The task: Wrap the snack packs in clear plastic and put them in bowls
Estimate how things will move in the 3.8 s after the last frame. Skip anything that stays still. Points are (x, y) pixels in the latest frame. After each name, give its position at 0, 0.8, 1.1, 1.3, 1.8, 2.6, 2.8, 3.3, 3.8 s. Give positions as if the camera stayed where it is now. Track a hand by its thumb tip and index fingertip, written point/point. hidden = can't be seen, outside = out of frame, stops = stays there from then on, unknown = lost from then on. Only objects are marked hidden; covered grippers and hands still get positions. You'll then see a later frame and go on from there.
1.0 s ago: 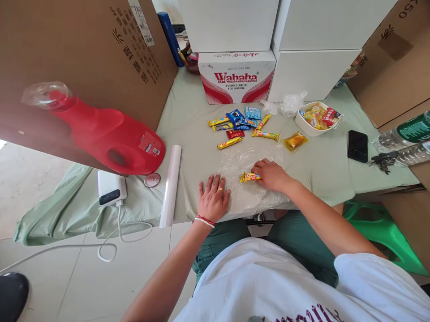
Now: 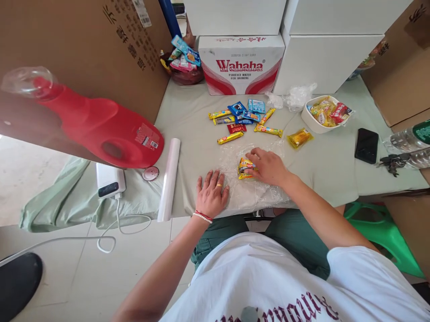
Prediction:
bunch of yellow snack bars: (247, 168) (256, 172) (256, 172) (256, 172) (256, 172) (256, 172) (247, 171) (253, 164) (253, 165)
clear plastic wrap sheet: (252, 175) (252, 175) (259, 169) (259, 169) (251, 167) (247, 161) (240, 169) (258, 165) (255, 164)
left hand: (227, 187)/(225, 174) (223, 198)/(232, 183) (239, 185)/(259, 190) (233, 184)/(255, 184) (223, 173)/(222, 180) (228, 164)/(224, 163) (224, 163)/(223, 165) (251, 171)/(255, 168) (253, 178)/(256, 165)
right hand: (246, 170)/(247, 157) (275, 195)/(269, 193) (276, 195)/(267, 195) (279, 195)/(270, 194) (276, 170)/(272, 171) (248, 153)/(244, 153) (252, 172)/(242, 170) (257, 181)/(247, 180) (269, 164)/(268, 166)

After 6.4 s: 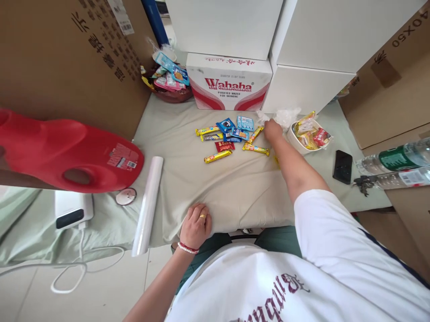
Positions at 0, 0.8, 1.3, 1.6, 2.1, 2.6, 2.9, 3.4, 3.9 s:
clear plastic wrap sheet: (263, 118) (249, 191) (242, 192) (241, 196) (229, 192) (234, 186) (233, 185) (229, 191) (235, 201)
left hand: (207, 214)/(213, 210) (250, 193)/(247, 198) (227, 195)/(224, 199) (223, 190)/(225, 191) (225, 193)/(224, 198) (199, 184)/(201, 191) (209, 187)/(205, 191) (206, 180)/(206, 192) (223, 182)/(219, 184)
right hand: (267, 126)/(265, 125) (256, 203)/(249, 200) (252, 189)/(252, 190) (251, 195)/(252, 196) (233, 199)/(236, 192) (265, 188)/(266, 187) (255, 177)/(256, 169) (255, 184)/(249, 183) (263, 192)/(257, 191)

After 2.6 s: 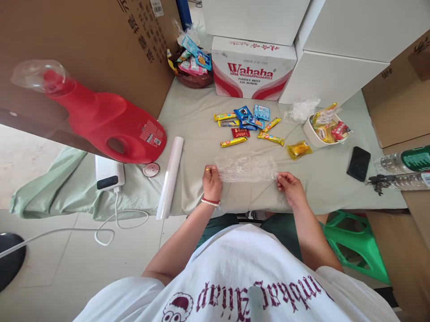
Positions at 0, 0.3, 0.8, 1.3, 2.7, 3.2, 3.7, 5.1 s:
clear plastic wrap sheet: (247, 169) (247, 169) (242, 173) (248, 183) (244, 184) stops
yellow snack bar: (271, 138) (271, 138) (271, 138) (271, 138) (268, 137) (272, 130) hidden (253, 174)
yellow snack bar: (271, 125) (271, 125) (271, 125) (271, 125) (271, 125) (274, 123) hidden (255, 178)
yellow snack bar: (234, 142) (234, 142) (234, 142) (234, 142) (234, 142) (234, 142) (234, 142) (240, 182)
left hand: (216, 164)/(216, 172) (223, 168)/(220, 172) (221, 161)/(221, 172) (237, 165)/(233, 167) (231, 201)/(230, 179) (234, 206)/(228, 177) (234, 208)/(230, 178) (228, 192)/(227, 174)
right hand: (277, 174)/(277, 175) (267, 164)/(269, 156) (268, 170)/(262, 169) (274, 178)/(269, 176) (272, 145)/(268, 137) (276, 117)/(281, 125) unknown

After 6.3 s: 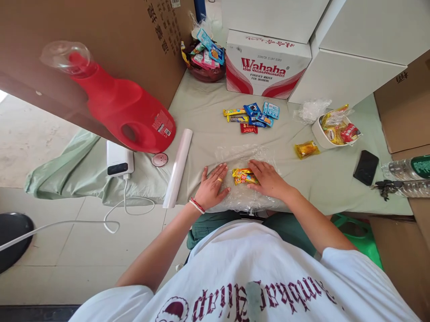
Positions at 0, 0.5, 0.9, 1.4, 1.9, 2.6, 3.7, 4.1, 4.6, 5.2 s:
clear plastic wrap sheet: (250, 182) (250, 182) (250, 182) (250, 182) (247, 170) (241, 166) (263, 169) (256, 171) (247, 170) (243, 165)
yellow snack bar: (243, 173) (248, 171) (247, 171) (246, 171) (246, 171) (251, 171) (252, 167) (249, 167) (245, 167) (247, 163)
yellow snack bar: (245, 176) (247, 179) (249, 175) (247, 174) (247, 174) (251, 175) (253, 170) (249, 170) (246, 171) (245, 167)
yellow snack bar: (245, 180) (246, 188) (250, 180) (248, 178) (248, 178) (252, 178) (253, 173) (251, 176) (248, 176) (243, 171)
left hand: (228, 187)/(230, 168) (223, 183)/(229, 173) (224, 193)/(227, 173) (215, 207)/(229, 187) (220, 180)/(221, 182) (239, 183)/(250, 171) (242, 176)/(243, 174) (246, 185)/(249, 170) (245, 183)/(251, 173) (234, 180)/(232, 160)
right hand: (248, 184)/(247, 165) (256, 192)/(255, 184) (259, 182)/(254, 176) (268, 196)/(263, 175) (274, 179)/(268, 178) (245, 156)/(241, 151) (251, 187)/(242, 185) (269, 166)/(276, 161) (257, 167)/(254, 168) (242, 174)/(239, 169)

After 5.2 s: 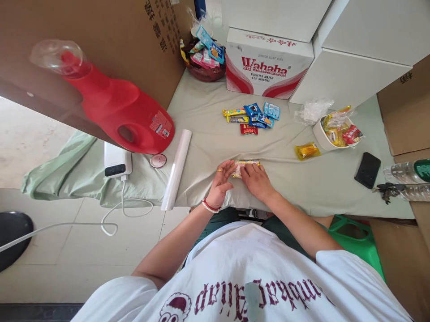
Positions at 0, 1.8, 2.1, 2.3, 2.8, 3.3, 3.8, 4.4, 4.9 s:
clear plastic wrap sheet: (242, 168) (331, 128) (331, 124) (333, 125) (339, 125) (336, 128) (346, 133) stops
yellow snack bar: (246, 165) (331, 127) (331, 123) hidden hidden hidden (342, 129) stops
yellow snack bar: (245, 168) (333, 130) (332, 127) hidden hidden hidden (347, 131) stops
yellow snack bar: (242, 173) (334, 133) (333, 131) hidden hidden hidden (352, 134) stops
left hand: (233, 182)/(231, 162) (227, 185)/(231, 185) (227, 185)/(233, 185) (227, 185)/(233, 185) (228, 185)/(233, 185) (228, 185)/(234, 185) (229, 187)/(235, 186) (226, 176)/(232, 177) (210, 87)/(206, 70)
right hand: (242, 175)/(238, 170) (332, 105)/(346, 108) (328, 113)/(337, 118) unknown

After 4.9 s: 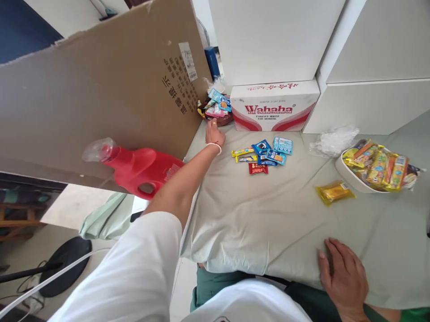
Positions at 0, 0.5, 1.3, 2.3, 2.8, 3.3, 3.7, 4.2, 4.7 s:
brown bowl of snack packs: (218, 110) (217, 116) (243, 157) (238, 165) stops
crumpled clear plastic piece: (335, 141) (335, 141) (335, 141) (325, 143) (318, 176) (274, 209) (255, 218) (261, 227) (271, 230)
crumpled clear plastic piece: hidden hidden hidden hidden (329, 174) (315, 221) (352, 135) (338, 153) (338, 153)
left hand: (221, 132)/(218, 119) (223, 137)/(219, 127) (248, 189)/(248, 175) (229, 239)/(235, 226) (233, 239)/(236, 229) (268, 205)/(265, 211) (247, 209)/(245, 217) (254, 209)/(253, 220) (254, 212)/(266, 218)
right hand: (322, 255)/(328, 239) (322, 254)/(326, 237) (325, 252)/(323, 241) (335, 143)/(335, 141) (328, 181)/(340, 186) (321, 231)/(328, 231) (360, 142)/(367, 138) (269, 240)/(267, 224) (284, 246)/(282, 221)

